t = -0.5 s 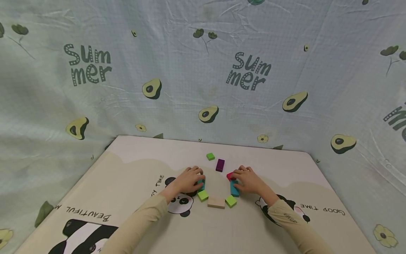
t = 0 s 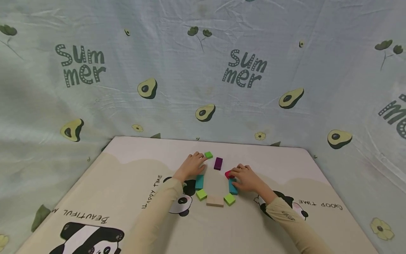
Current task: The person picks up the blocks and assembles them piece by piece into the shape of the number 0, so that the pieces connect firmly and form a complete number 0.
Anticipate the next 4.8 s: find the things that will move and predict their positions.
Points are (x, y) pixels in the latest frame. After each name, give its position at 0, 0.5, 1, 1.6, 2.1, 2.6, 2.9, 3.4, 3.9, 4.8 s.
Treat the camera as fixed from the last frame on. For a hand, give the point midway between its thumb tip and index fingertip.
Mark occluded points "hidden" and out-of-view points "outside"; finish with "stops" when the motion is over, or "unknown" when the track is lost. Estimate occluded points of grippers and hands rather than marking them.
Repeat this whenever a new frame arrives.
green square block: (208, 155) (209, 155) (209, 157) (205, 162) (204, 163) (203, 166) (205, 169) stops
left hand: (204, 162) (210, 155) (209, 158) (203, 160) (202, 162) (202, 167) (204, 170) stops

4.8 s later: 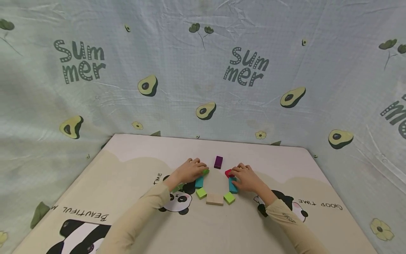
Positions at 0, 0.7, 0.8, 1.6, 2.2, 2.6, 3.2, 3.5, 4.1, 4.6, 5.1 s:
right hand: (228, 179) (227, 177) (227, 175) (220, 164) (216, 162) (217, 164) (217, 165) (216, 166) (215, 169) (214, 171) unknown

